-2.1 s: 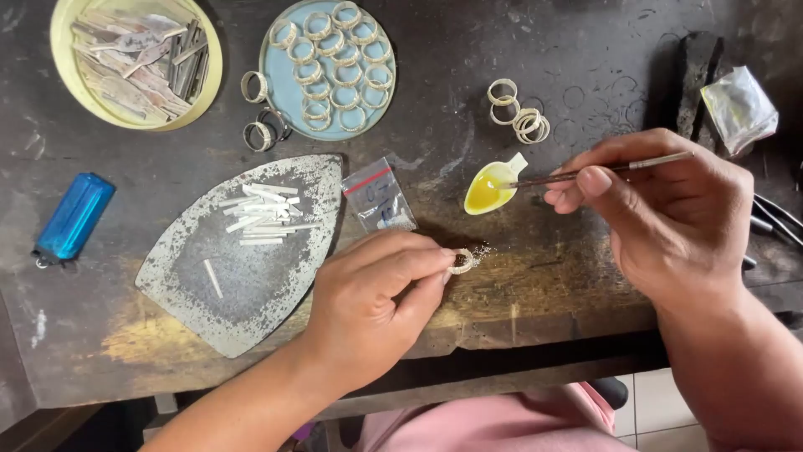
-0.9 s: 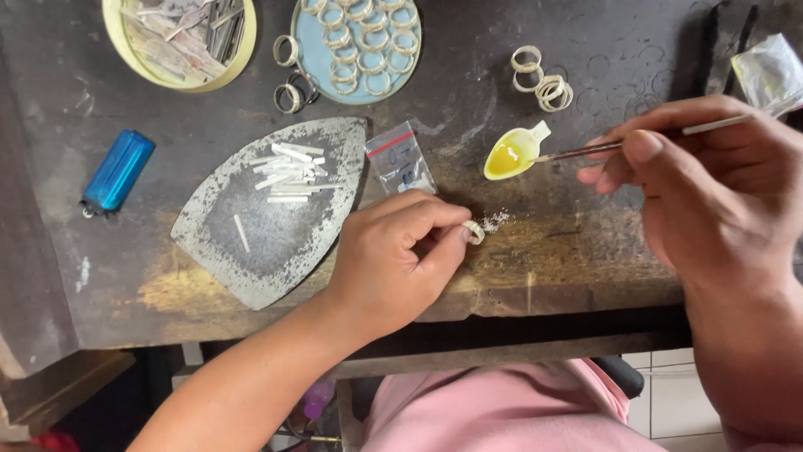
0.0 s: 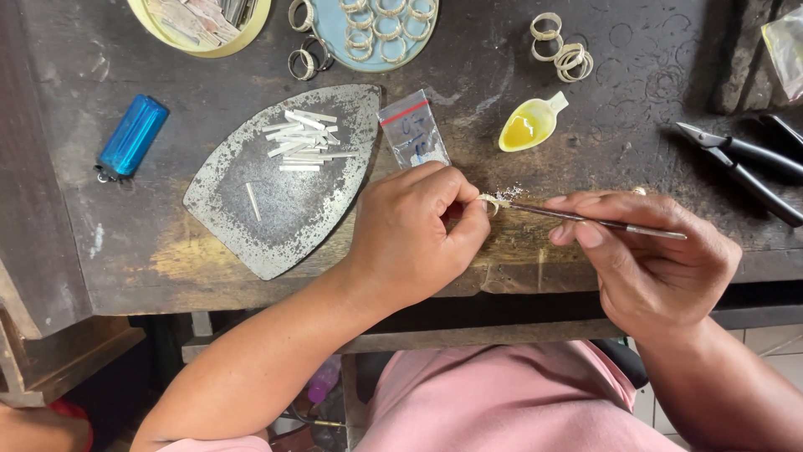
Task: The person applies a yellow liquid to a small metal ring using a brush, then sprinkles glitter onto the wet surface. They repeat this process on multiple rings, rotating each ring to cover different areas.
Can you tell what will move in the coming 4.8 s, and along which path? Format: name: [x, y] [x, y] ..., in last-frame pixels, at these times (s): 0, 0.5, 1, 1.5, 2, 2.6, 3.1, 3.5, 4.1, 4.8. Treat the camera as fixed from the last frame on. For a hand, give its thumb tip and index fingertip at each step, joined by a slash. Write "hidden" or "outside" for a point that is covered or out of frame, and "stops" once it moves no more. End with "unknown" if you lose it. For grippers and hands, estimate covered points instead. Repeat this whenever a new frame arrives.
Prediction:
thin brown paintbrush: [592, 221] [590, 224] [675, 125] [620, 98] [644, 178] [589, 215] [588, 219] [588, 220] [589, 223] [615, 186]
left hand: [471, 199]/[458, 217] [469, 199]/[454, 216] [465, 202]/[457, 216] [467, 193]/[458, 206] [468, 201]/[458, 213] [465, 198]/[457, 210] [465, 199]/[454, 211] [463, 198]/[452, 210] [466, 198]/[455, 209] [472, 192]/[480, 189]
right hand: [578, 221]/[583, 213] [572, 224]/[584, 215] [664, 127]/[659, 114] [609, 91]/[605, 94] [643, 185]/[636, 164] [577, 215]/[576, 207] [575, 218]/[579, 207] [575, 216]/[577, 208] [576, 217]/[578, 212] [608, 181]/[616, 177]

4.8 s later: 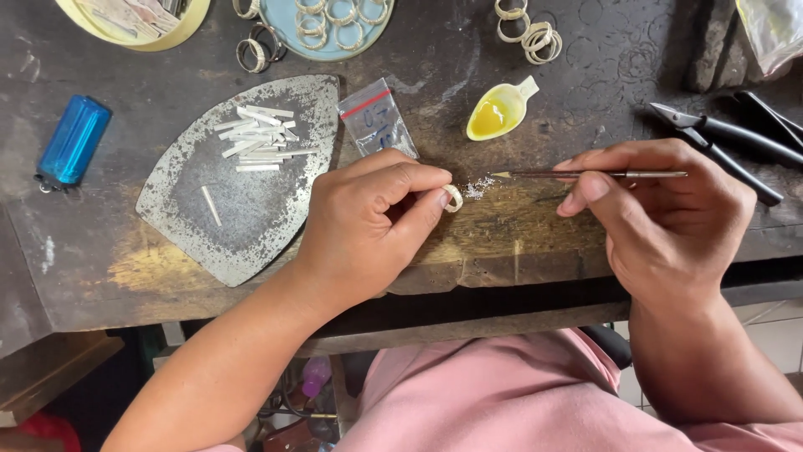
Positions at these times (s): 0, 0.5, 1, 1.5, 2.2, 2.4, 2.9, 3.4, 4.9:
small silver ring: [452, 197] [451, 198] [454, 205] [455, 214] stops
thin brown paintbrush: [590, 175] [584, 176] [598, 186] [561, 197] [565, 198] stops
left hand: [442, 188]/[450, 184] [441, 189]/[451, 183] [444, 195]/[454, 189] [448, 201]/[456, 198] stops
right hand: [583, 170]/[591, 166] [575, 173]/[587, 169] [600, 185]/[607, 179] [565, 197]/[564, 192] [568, 199]/[569, 191] [565, 198]/[565, 190] [572, 198]/[575, 191] [563, 205]/[561, 190] [567, 204]/[569, 192]

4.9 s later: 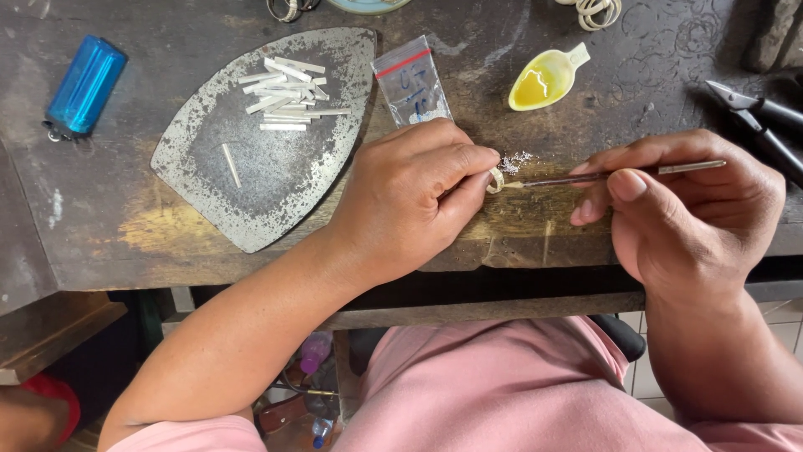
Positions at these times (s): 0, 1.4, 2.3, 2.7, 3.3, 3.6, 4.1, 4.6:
thin brown paintbrush: [614, 175] [616, 177] [610, 183] [612, 181] [611, 183] [612, 183] [632, 176] [639, 156]
right hand: [614, 177]/[615, 166] [619, 178]/[620, 168] [606, 186]/[607, 168] [615, 188]/[618, 167] [612, 189]/[617, 168] [615, 190]/[617, 168] [639, 183]/[643, 160] [637, 149]/[646, 144]

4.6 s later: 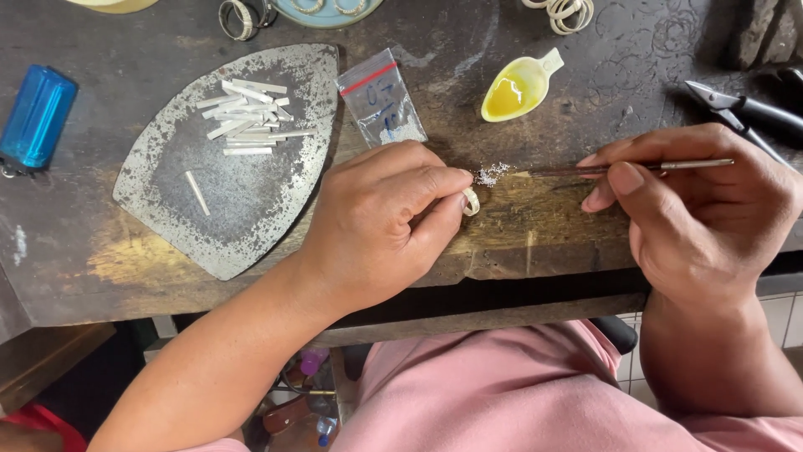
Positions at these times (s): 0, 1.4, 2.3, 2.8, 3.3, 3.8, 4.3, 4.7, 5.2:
thin brown paintbrush: [620, 168] [587, 192] [589, 194] [599, 192] [608, 176] [628, 201] [599, 206] [593, 207] [602, 205]
right hand: [617, 161]/[627, 155] [587, 200]/[591, 181] [586, 201]/[595, 182] [606, 199]/[613, 178] [621, 174]/[619, 168] [654, 208]/[638, 195] [611, 207]/[601, 200] [601, 210]/[594, 195] [615, 207]/[608, 197]

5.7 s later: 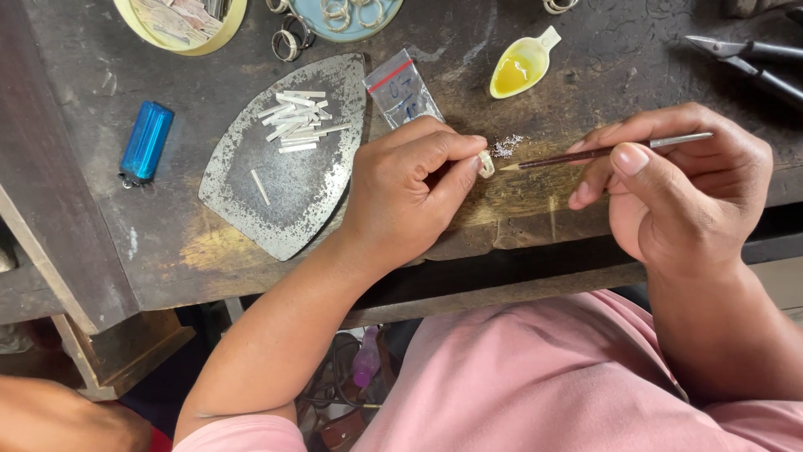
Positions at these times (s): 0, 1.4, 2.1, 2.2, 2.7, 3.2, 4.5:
small silver ring: [486, 164] [480, 163] [480, 159] [478, 157] [469, 149] [463, 137] [479, 143]
thin brown paintbrush: [605, 152] [606, 148] [606, 147] [607, 141] [608, 24] [610, 27] [598, 131]
left hand: [477, 152]/[485, 147] [470, 153]/[482, 153] [480, 153]/[485, 138] [475, 151]/[483, 138] [459, 141]/[469, 129] [456, 126]/[461, 116] [462, 142]/[459, 157]
right hand: [617, 153]/[611, 141] [621, 148]/[611, 140] [623, 148]/[612, 138] [625, 143]/[611, 136] [614, 22]/[607, 14] [608, 26]/[617, 15] [611, 128]/[610, 118]

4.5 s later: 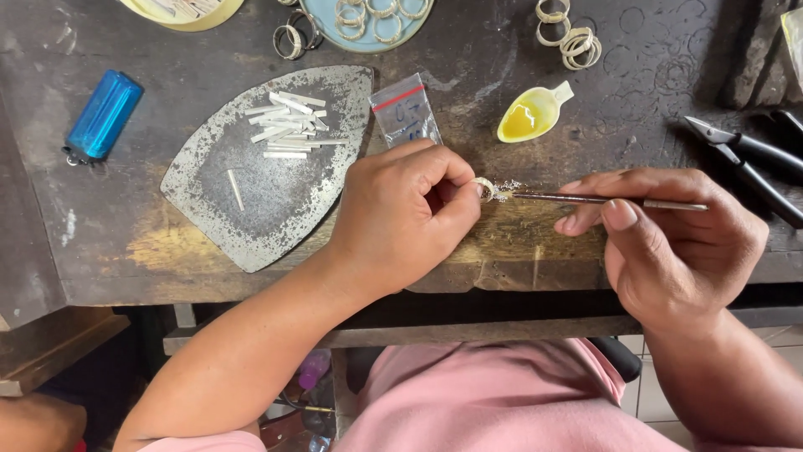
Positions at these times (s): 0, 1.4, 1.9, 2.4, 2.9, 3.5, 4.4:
thin brown paintbrush: [602, 200] [604, 181] [586, 184] [605, 196] [589, 196] [589, 196] [610, 196]
left hand: [465, 184]/[461, 201] [473, 183]/[482, 172] [469, 176]/[480, 170] [473, 181]/[486, 175] [472, 184]/[482, 178] [469, 182]/[479, 183] [468, 181]/[479, 188]
right hand: [617, 201]/[615, 189] [605, 175]/[605, 173] [585, 182]/[587, 176] [625, 197]/[614, 189] [599, 200]/[593, 181] [599, 197]/[592, 183] [627, 195]/[623, 189]

